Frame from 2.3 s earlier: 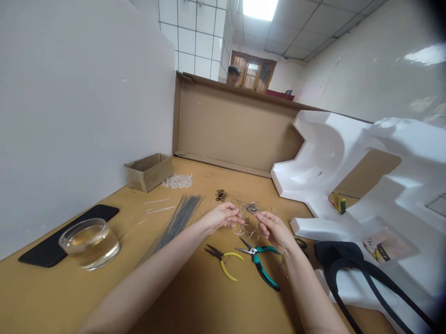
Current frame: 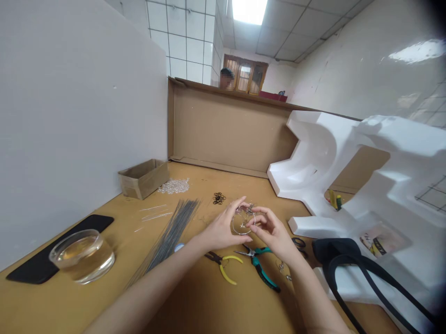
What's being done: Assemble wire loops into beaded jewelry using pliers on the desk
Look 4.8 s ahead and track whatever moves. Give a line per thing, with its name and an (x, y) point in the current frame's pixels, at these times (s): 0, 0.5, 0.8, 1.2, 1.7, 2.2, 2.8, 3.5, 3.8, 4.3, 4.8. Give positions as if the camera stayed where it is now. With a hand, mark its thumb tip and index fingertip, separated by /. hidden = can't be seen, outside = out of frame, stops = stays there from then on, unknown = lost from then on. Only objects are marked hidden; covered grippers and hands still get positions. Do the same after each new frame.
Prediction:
coil of thin wire loops: (242, 221) (240, 220) (239, 230) (230, 233) (225, 230) stops
thin silver wire pieces: (155, 212) (155, 212) (155, 212) (155, 212) hidden hidden (229, 239) (233, 271) (235, 276) (235, 279) (233, 262)
left hand: (250, 239)/(245, 197) (250, 236)/(244, 203) (246, 244)/(240, 206) (208, 239)/(211, 221) unknown
right hand: (252, 226)/(252, 211) (251, 229)/(251, 208) (233, 245)/(238, 212) (226, 244)/(230, 221) (227, 239)/(231, 215) (247, 239)/(249, 222) (233, 263)/(230, 273) (234, 290)/(232, 295) (235, 295)/(230, 296) (234, 299)/(230, 299) (235, 276)/(229, 285)

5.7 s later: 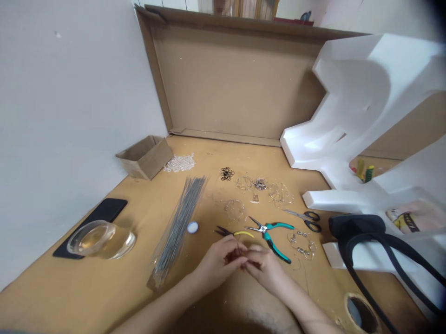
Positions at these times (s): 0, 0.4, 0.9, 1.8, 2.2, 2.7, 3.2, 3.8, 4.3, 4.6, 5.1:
thin silver wire pieces: (244, 254) (246, 261) (246, 261) (238, 261) (238, 262) stops
left hand: (246, 259)/(245, 258) (243, 265)/(245, 269) (245, 264)/(247, 267) (241, 254)/(237, 259) (241, 252)/(237, 259) (242, 255)/(238, 261) (243, 256)/(239, 262) (244, 258)/(241, 265) stops
right hand: (242, 261)/(241, 271) (245, 266)/(243, 272) (242, 265)/(238, 270) (239, 273)/(242, 283) (240, 273)/(242, 286) (241, 279)/(244, 283) (243, 281)/(246, 284) (241, 278)/(243, 277) (243, 280)/(244, 280) (243, 280)/(243, 279) (245, 280)/(246, 275)

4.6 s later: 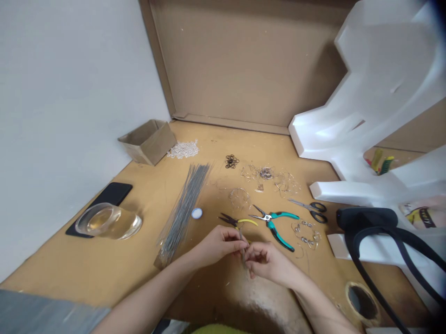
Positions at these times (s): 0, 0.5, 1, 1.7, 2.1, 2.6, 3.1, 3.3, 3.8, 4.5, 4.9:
thin silver wire pieces: (245, 252) (244, 250) (246, 249) (245, 242) (244, 242) (235, 245) (237, 241) (239, 242) (244, 242) (242, 243) (237, 235)
left hand: (249, 247)/(246, 253) (249, 246)/(247, 252) (249, 246)/(246, 252) (246, 243)/(248, 240) (205, 209)/(209, 206) (197, 191)/(198, 188) (229, 242)/(233, 244) (233, 243)/(235, 245) (238, 245)/(240, 247) (238, 246)/(243, 249) (237, 234)/(236, 238)
right hand: (247, 266)/(247, 264) (249, 265)/(249, 261) (248, 267)/(249, 267) (246, 251)/(247, 260) (242, 253)/(246, 258) (239, 257)/(242, 266) (248, 247)/(245, 252) (248, 247)/(245, 252) (247, 244)/(245, 250) (246, 245)/(242, 249) (282, 242)/(280, 212)

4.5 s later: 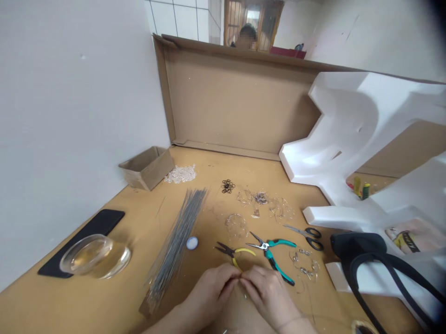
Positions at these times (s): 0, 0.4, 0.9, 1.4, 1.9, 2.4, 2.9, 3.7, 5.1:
teal-handled pliers: (269, 249) (269, 249) (271, 251) (262, 258) (254, 274) (254, 275) (255, 275) (251, 276) (240, 259)
thin silver wire pieces: (240, 277) (235, 268) (232, 260) (230, 247) (229, 247) (229, 246) (230, 247) (230, 248) (219, 242)
left hand: (236, 281)/(241, 284) (235, 266)/(233, 271) (230, 264)/(232, 266) (230, 247)/(231, 247) (226, 247)/(228, 246) (227, 249)/(228, 249) (227, 248)/(229, 249) (226, 250)/(226, 252) (216, 245)/(219, 240)
right hand: (244, 279)/(240, 284) (281, 274)/(276, 239) (285, 263)/(279, 246) (258, 272)/(260, 269) (263, 283)/(250, 298) (264, 282)/(254, 302) (263, 275)/(256, 304) (263, 283)/(253, 306) (240, 273)/(239, 265)

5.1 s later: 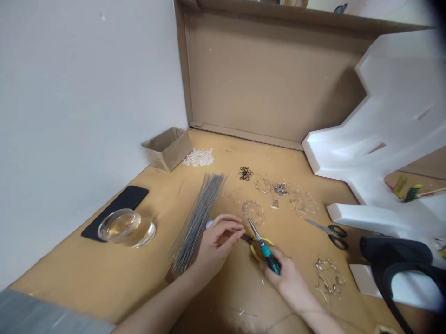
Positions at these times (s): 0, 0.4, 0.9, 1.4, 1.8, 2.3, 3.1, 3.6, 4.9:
teal-handled pliers: (266, 251) (264, 260) (268, 267) (276, 284) (292, 257) (366, 277) stops
thin silver wire pieces: (244, 231) (247, 231) (245, 230) (238, 224) (250, 240) (265, 240) (285, 222) (286, 225) (296, 217)
left hand: (241, 233)/(244, 229) (242, 235)/(249, 230) (238, 233)/(243, 232) (238, 224)/(238, 224) (249, 240)/(250, 247) (264, 242)/(263, 249) (274, 218)/(272, 218) unknown
right hand: (261, 263)/(258, 254) (254, 275)/(253, 271) (266, 288)/(256, 287) (278, 304)/(260, 297) (293, 264)/(298, 246) (277, 248)/(268, 242) (302, 229)/(296, 235) (301, 234)/(294, 235) (301, 223)/(294, 222)

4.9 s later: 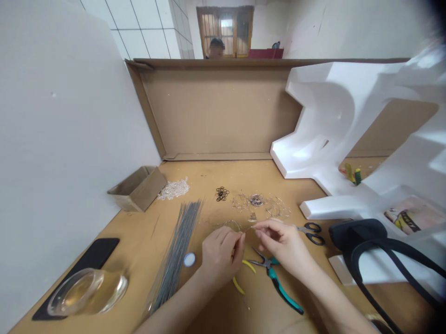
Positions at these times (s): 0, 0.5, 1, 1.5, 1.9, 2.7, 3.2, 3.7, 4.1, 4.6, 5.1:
teal-handled pliers: (271, 268) (271, 268) (271, 268) (271, 268) (271, 268) (271, 268) (271, 268) (271, 268) (271, 268) (244, 269) (202, 268)
thin silver wire pieces: (254, 227) (251, 229) (250, 236) (250, 234) (251, 235) (250, 241) (248, 242) (244, 238) (236, 233) (234, 228) (232, 229)
left hand: (241, 236)/(240, 245) (244, 231)/(244, 236) (247, 243)/(246, 243) (248, 243)/(244, 242) (249, 244)/(245, 243) (249, 241)/(245, 245) (251, 244)/(246, 245) (245, 241)/(241, 241) (238, 233)/(233, 235) (233, 232)/(228, 230) (231, 232)/(226, 233)
right hand: (258, 231)/(253, 233) (264, 229)/(259, 230) (254, 238)/(252, 240) (256, 236)/(255, 239) (256, 238)/(254, 238) (253, 243)/(254, 248) (248, 243)/(251, 242) (249, 242)/(248, 236) (290, 310)/(274, 257) (288, 265)/(281, 253) (289, 230)/(273, 224)

